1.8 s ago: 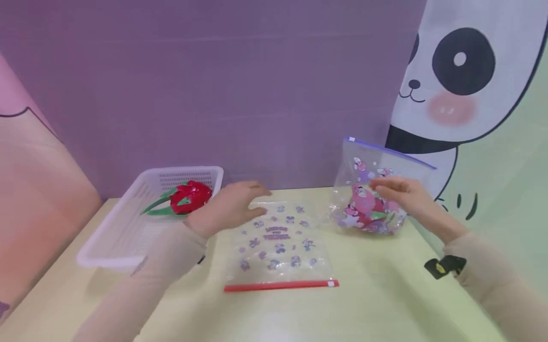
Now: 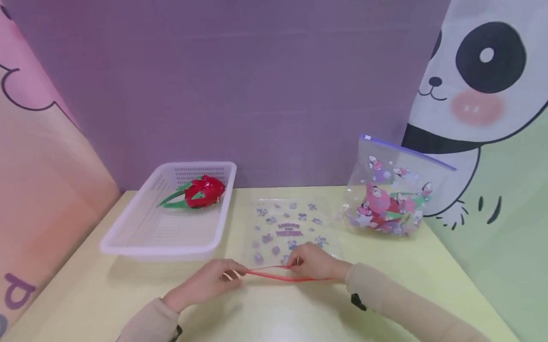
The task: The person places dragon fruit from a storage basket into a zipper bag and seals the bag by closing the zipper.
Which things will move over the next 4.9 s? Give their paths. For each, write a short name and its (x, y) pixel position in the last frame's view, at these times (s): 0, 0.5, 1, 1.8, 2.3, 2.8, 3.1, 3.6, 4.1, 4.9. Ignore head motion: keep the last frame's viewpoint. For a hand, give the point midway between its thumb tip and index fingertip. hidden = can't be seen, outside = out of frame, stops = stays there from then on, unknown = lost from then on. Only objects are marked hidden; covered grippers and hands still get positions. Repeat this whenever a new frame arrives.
clear cartoon bag with red zipper: (289, 237) (291, 230) (285, 233) (277, 215) (284, 211) (289, 212) (291, 209) (287, 211) (286, 208) (288, 199)
red dragon fruit with green leaves: (204, 192) (204, 192) (204, 192) (204, 192) (204, 192) (204, 192) (204, 192) (205, 191) (208, 191) (202, 175)
left hand: (247, 275) (260, 234) (270, 206) (231, 206) (255, 216) (245, 226) (196, 188) (201, 184) (209, 192) (201, 175)
right hand: (290, 269) (283, 236) (273, 217) (322, 190) (306, 187) (299, 189) (300, 190) (293, 191) (295, 191) (297, 183)

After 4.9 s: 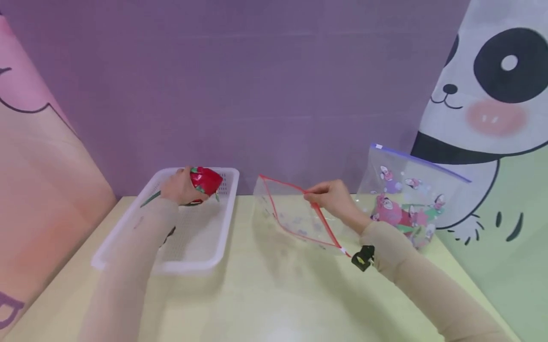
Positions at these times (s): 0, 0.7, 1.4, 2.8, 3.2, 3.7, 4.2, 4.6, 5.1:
clear cartoon bag with red zipper: (297, 213) (302, 217) (298, 227) (299, 238) (298, 234) (287, 254) (299, 255) (299, 256) (300, 249)
red dragon fruit with green leaves: (202, 183) (216, 188) (240, 207) (274, 232) (264, 227) (282, 254) (288, 263) (295, 258) (298, 254)
left hand: (201, 183) (216, 188) (239, 207) (271, 231) (261, 227) (275, 247) (288, 258) (284, 251) (269, 238)
right hand: (306, 195) (311, 197) (308, 203) (293, 209) (284, 210) (271, 207) (285, 203) (288, 205) (291, 195)

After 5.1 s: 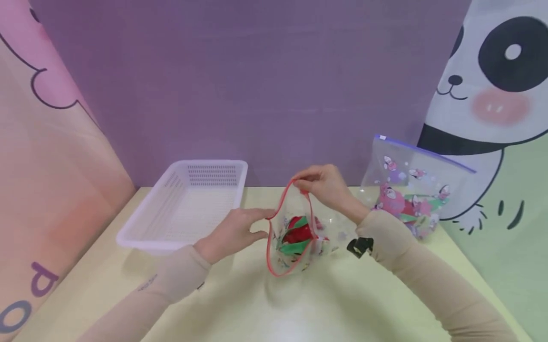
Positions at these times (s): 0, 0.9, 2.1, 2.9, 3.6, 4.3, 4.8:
clear cartoon bag with red zipper: (302, 233) (309, 214) (308, 197) (298, 202) (297, 203) (296, 207) (300, 210)
red dragon fruit with green leaves: (300, 236) (312, 228) (310, 217) (303, 224) (302, 224) (301, 224) (302, 229)
left hand: (273, 223) (276, 198) (261, 162) (250, 167) (246, 167) (324, 173) (349, 174)
right hand: (295, 182) (313, 172) (359, 175) (351, 167) (348, 168) (344, 173) (345, 177)

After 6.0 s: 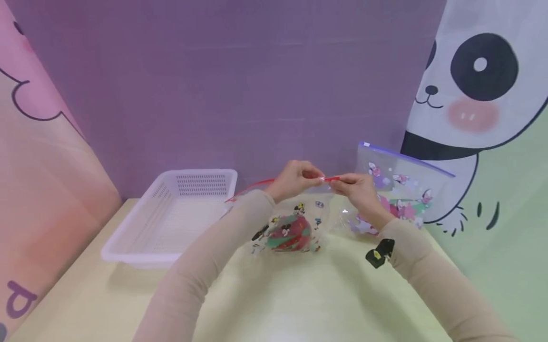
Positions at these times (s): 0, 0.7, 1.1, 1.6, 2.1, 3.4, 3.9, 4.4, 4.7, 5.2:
left hand: (326, 180) (318, 180) (313, 183) (307, 183) (302, 183) (290, 182) (284, 181) (281, 182) (280, 182) (275, 181)
right hand: (332, 181) (333, 181) (332, 182) (334, 182) (337, 182) (342, 181) stops

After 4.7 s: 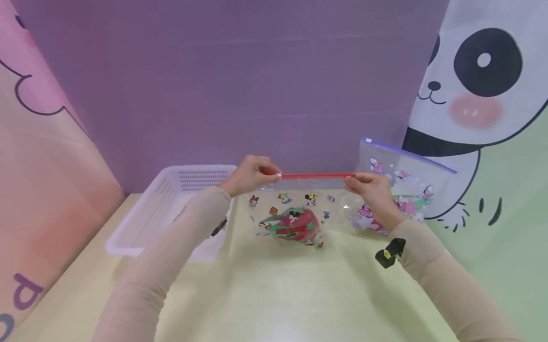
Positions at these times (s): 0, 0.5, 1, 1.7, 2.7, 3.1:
left hand: (282, 178) (277, 178) (272, 177) (267, 177) (253, 176) (246, 174)

